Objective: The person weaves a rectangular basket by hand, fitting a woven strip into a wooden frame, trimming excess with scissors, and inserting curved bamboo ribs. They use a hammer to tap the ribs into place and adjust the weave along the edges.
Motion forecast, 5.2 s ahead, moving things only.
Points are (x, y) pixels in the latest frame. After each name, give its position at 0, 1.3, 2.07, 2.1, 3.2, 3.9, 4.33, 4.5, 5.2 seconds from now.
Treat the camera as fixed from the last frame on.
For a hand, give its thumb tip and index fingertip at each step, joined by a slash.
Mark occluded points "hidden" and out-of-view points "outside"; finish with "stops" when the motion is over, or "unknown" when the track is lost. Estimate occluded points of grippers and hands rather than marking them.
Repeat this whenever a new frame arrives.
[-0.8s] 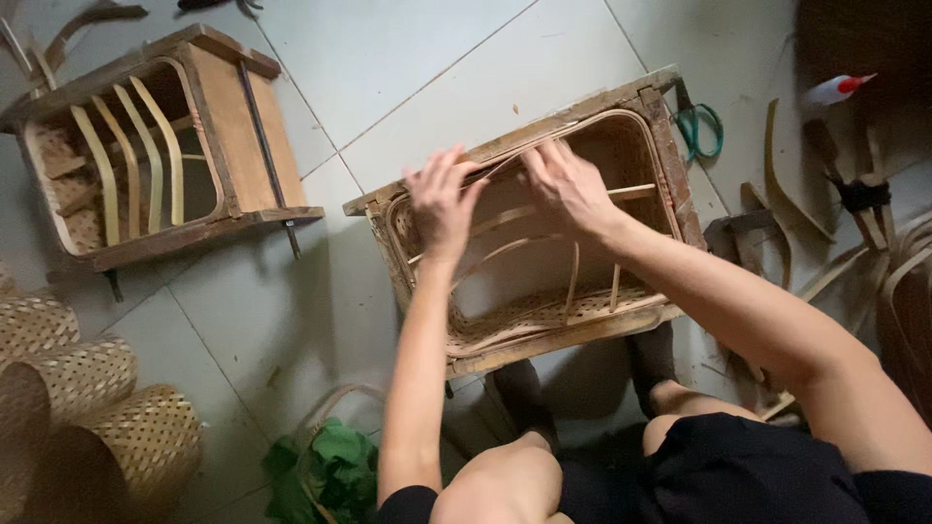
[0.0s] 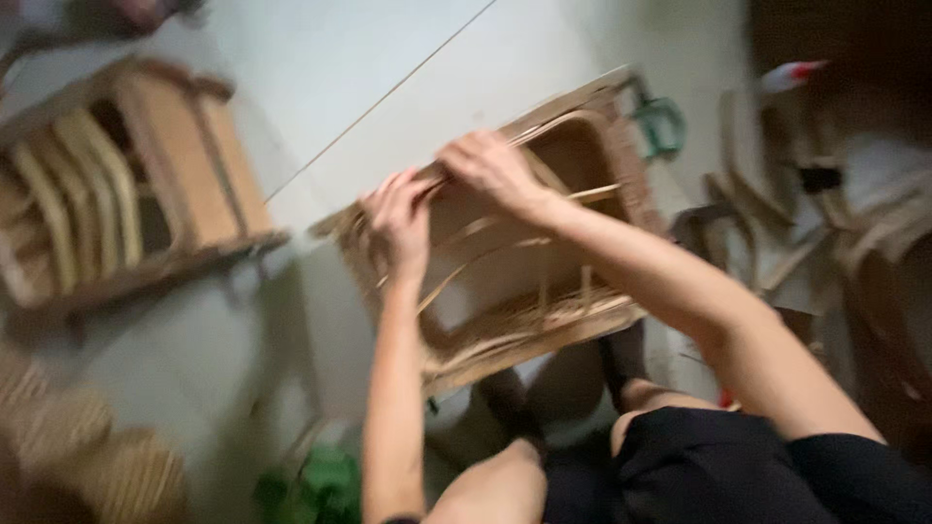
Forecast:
wooden frame holding a woven basket: (502, 240) (515, 237) (516, 231) (517, 232) (507, 263) (523, 229) stops
curved bamboo rib: hidden (518, 270) (518, 259) (520, 259) (498, 243) stops
left hand: (423, 196)/(423, 186) (533, 360)/(512, 345) (446, 184)/(443, 172) (446, 185)/(443, 174) (393, 228)/(391, 219) (409, 202)/(403, 201) stops
right hand: (467, 163)/(444, 143) (484, 179)/(478, 171) (483, 191)/(488, 189) (485, 191)/(490, 189) (702, 177)/(715, 171) (631, 49)/(620, 51) (455, 206)/(445, 189) (447, 207)/(445, 196) (449, 211)/(451, 206)

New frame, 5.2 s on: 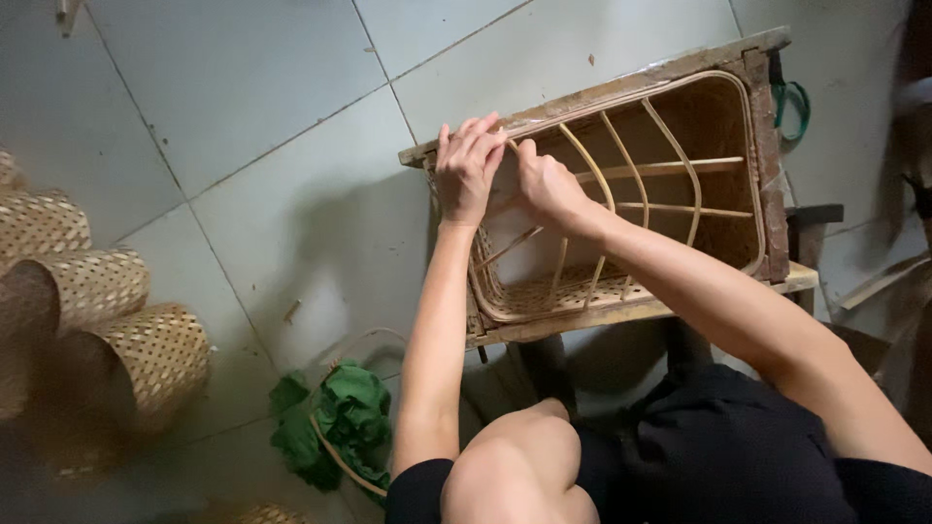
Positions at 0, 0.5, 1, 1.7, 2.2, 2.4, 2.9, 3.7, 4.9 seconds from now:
wooden frame holding a woven basket: (612, 196) (597, 206) (580, 207) (602, 184) (612, 182) (614, 185) (614, 183) (613, 182) (580, 205)
curved bamboo rib: (562, 240) (562, 241) (556, 207) stops
hammer with wooden handle: (808, 250) (808, 250) (808, 250) (869, 126) (511, 227) (518, 236) (509, 261) (552, 133) (833, 207)
left hand: (502, 143)/(499, 138) (489, 154)/(502, 133) (442, 192)/(442, 156) (483, 283)/(462, 257) (490, 291)/(473, 263) (464, 278)/(471, 274) (456, 281)/(469, 265) (486, 279)/(471, 273) (470, 292)/(461, 285)
right hand: (531, 164)/(533, 160) (526, 178)/(518, 154) (776, 252)/(809, 237) (840, 167)/(833, 151) (555, 239)/(503, 206) (563, 255)/(508, 222) (562, 264)/(508, 240) (586, 147)/(549, 103) (815, 249)/(834, 200)

